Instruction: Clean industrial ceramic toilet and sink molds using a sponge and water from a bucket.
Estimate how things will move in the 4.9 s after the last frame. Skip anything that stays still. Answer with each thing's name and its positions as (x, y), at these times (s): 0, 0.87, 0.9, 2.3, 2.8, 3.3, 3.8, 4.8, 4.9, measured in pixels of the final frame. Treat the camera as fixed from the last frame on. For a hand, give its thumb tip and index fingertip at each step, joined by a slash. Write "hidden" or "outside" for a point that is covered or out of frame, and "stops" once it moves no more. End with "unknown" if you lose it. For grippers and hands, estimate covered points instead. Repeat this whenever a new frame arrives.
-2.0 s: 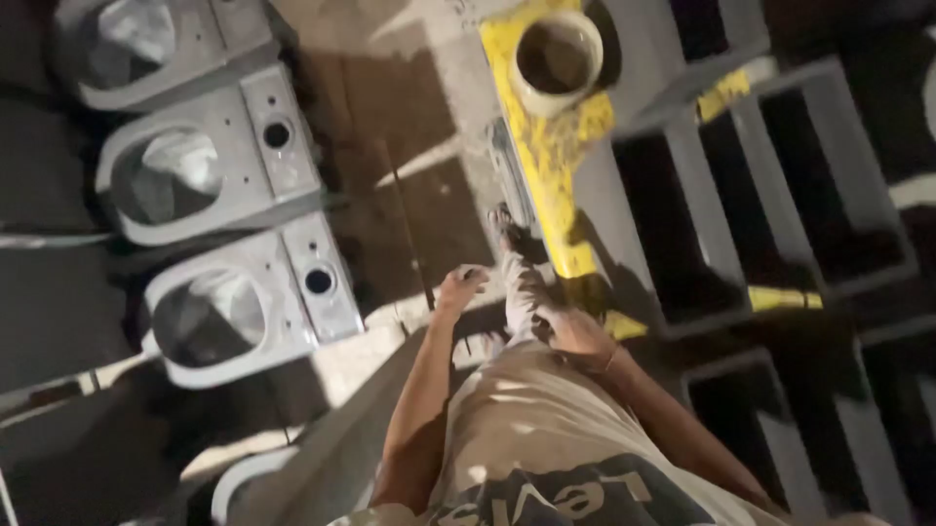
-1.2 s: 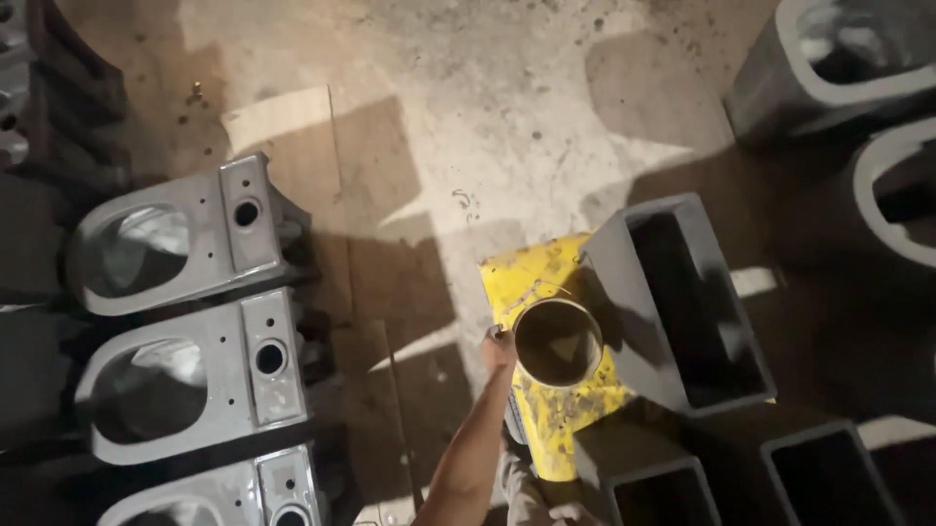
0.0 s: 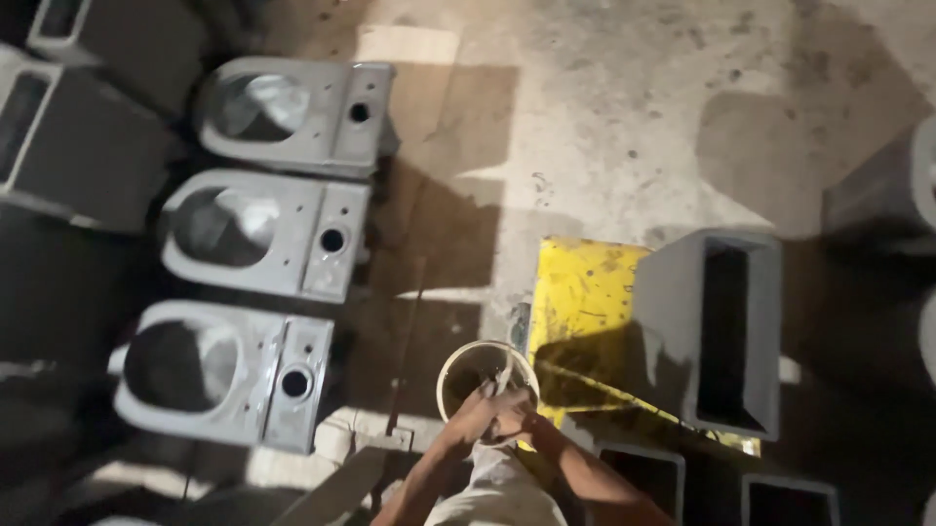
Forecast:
cream plastic bucket with handle: (487, 383) outside outside outside outside outside outside outside outside
yellow sponge: hidden (415, 522) (414, 524) outside outside outside outside outside outside
left hand: (519, 393)/(517, 396) outside outside outside outside outside outside outside outside
right hand: (487, 411)/(487, 386) (421, 508)/(422, 511) (420, 516)/(421, 520) outside outside outside outside outside outside

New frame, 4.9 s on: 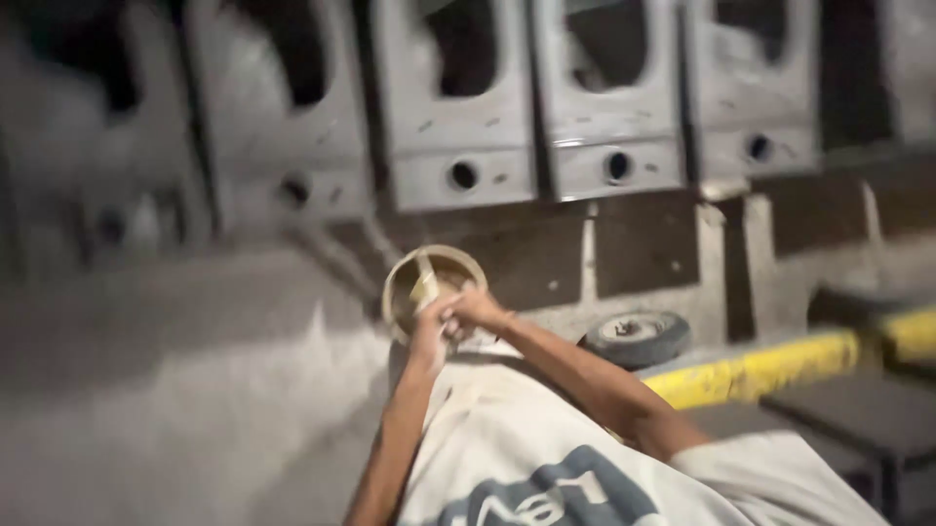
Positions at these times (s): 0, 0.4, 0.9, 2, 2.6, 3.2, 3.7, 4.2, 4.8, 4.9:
cream plastic bucket with handle: (434, 294) (471, 294) (473, 290) (357, 254) (379, 267) (344, 271) (326, 287) stops
yellow sponge: (426, 294) (452, 276) (459, 277) (411, 266) (414, 173) (398, 142) (395, 135) (405, 138) (415, 136) (418, 135)
left hand: (449, 297)/(444, 305) (457, 290)/(458, 286) (462, 285)/(464, 282) (383, 273)/(385, 266) (395, 294)/(399, 299) (359, 300)/(356, 294) (336, 311)/(334, 306) stops
right hand: (446, 308)/(444, 306) (441, 277)/(435, 290) (450, 278)/(441, 283) (428, 243)/(410, 261) (403, 173)/(415, 173) (389, 137)/(396, 136) (386, 130)/(391, 129) (395, 132)/(402, 131) (409, 131)/(418, 126) (412, 131)/(417, 129)

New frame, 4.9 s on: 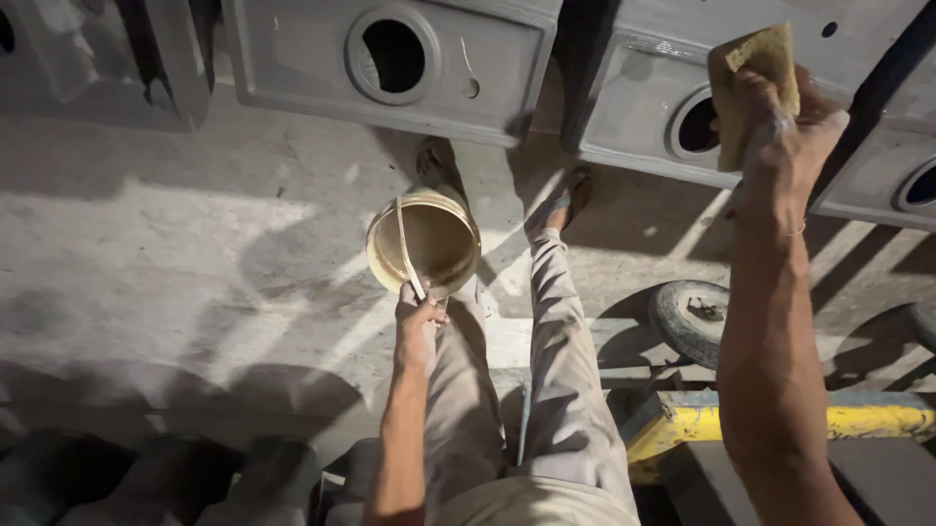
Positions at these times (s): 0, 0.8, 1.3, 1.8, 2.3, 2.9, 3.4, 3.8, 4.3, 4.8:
cream plastic bucket with handle: (423, 245) (418, 242) (432, 242) (478, 246) (544, 249) (585, 250) (585, 247) (561, 255) (557, 282) (500, 288)
yellow sponge: (753, 91) (646, 149) (655, 206) (762, 237) (847, 258) (920, 194) (908, 152) outside (823, 278) (779, 251)
left hand: (435, 303)/(428, 283) (430, 304)/(422, 283) (442, 303)/(436, 283) (477, 305)/(475, 288) (536, 309)/(533, 291) (580, 313)/(572, 295) (585, 307)/(580, 294) (564, 315)/(558, 296) (552, 343)/(545, 320) (507, 346)/(503, 332)
right hand: (752, 81)/(752, 64) (646, 144)/(653, 123) (649, 195)/(653, 176) (766, 229)/(765, 218) (853, 246)/(849, 239) (928, 184)/(920, 173) (920, 142)/(915, 130) outside (853, 271)/(824, 254) (788, 243)/(778, 229)

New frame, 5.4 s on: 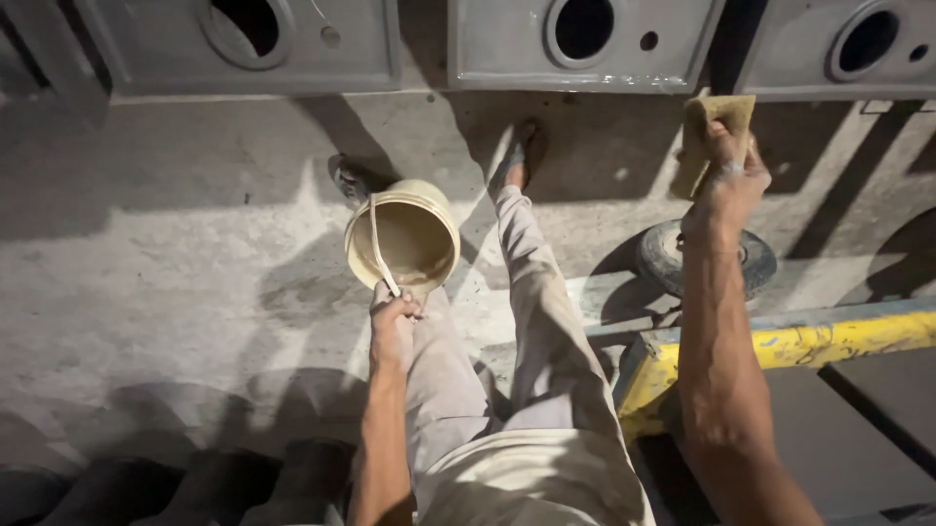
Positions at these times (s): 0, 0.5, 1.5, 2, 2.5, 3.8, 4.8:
cream plastic bucket with handle: (402, 240) (341, 258) (209, 247) (234, 229) (225, 230) (229, 225) (185, 212)
yellow sponge: (714, 142) (447, 180) outside outside outside outside (408, 42)
left hand: (406, 301)/(402, 285) (356, 308)/(356, 294) (235, 308)/(225, 289) (262, 291)/(254, 270) (256, 287)/(249, 270) (263, 281)/(256, 263) (190, 279)/(195, 254)
right hand: (716, 129)/(713, 119) (491, 167)/(440, 145) outside outside outside outside (398, 20)/(406, 10)

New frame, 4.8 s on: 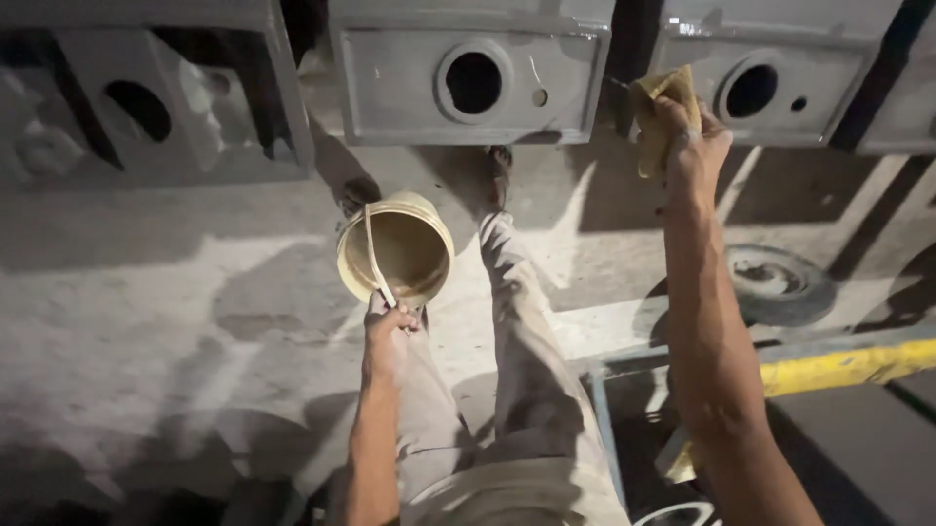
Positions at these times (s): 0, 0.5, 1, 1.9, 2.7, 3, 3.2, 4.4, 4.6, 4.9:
cream plastic bucket with handle: (395, 253) (341, 261) (304, 274) (224, 292) (228, 287) (227, 274) (222, 271) (23, 311) (16, 314) (26, 313)
yellow sponge: (664, 117) (627, 178) (554, 192) (351, 174) (332, 59) (361, 49) (403, 49) (91, 94) (98, 79) (103, 74)
left hand: (404, 314)/(398, 290) (343, 325)/(339, 301) (307, 338)/(303, 315) (249, 348)/(242, 327) (252, 346)/(247, 323) (251, 338)/(245, 315) (246, 339)/(238, 313) (57, 368)/(58, 342) (39, 367)/(41, 346) (42, 370)/(44, 348)
right hand: (666, 101)/(661, 90) (628, 165)/(626, 155) (552, 179)/(552, 167) (338, 160)/(343, 147) (314, 40)/(326, 35) (348, 34)/(356, 27) (389, 27)/(396, 22) (52, 72)/(94, 62) (62, 55)/(92, 47) (72, 52)/(88, 33)

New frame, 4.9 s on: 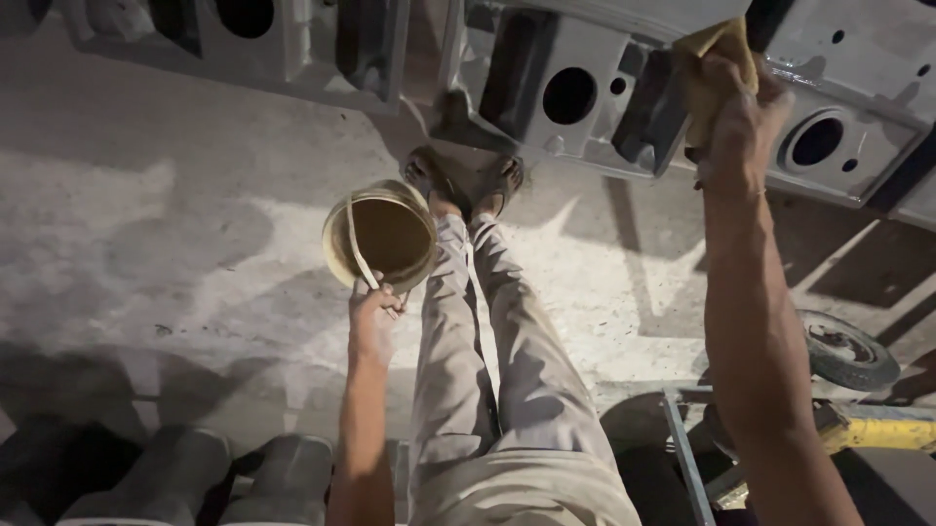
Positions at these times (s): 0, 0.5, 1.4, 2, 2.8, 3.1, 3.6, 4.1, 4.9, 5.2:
cream plastic bucket with handle: (379, 238) (428, 231) (451, 226) (442, 230) (340, 223) (312, 225) (276, 224) (276, 219) (313, 195) (310, 186)
yellow sponge: (714, 79) (732, 59) (775, 143) (702, 213) (575, 198) (512, 184) (459, 151) (515, 46) (621, 25) (585, 60)
left hand: (388, 294)/(380, 273) (431, 290)/(425, 269) (450, 288)/(445, 264) (432, 290)/(430, 268) (340, 284)/(339, 264) (316, 280)/(316, 263) (287, 278)/(286, 263) (288, 278)/(285, 258) (321, 265)/(319, 242) (308, 253)/(304, 230)
right hand: (718, 59)/(715, 44) (734, 48)/(726, 35) (780, 126)/(777, 111) (705, 200)/(706, 193) (575, 186)/(577, 176) (507, 171)/(513, 160) (451, 139)/(459, 125) (517, 26)/(530, 12) outside (642, 46)/(570, 29)

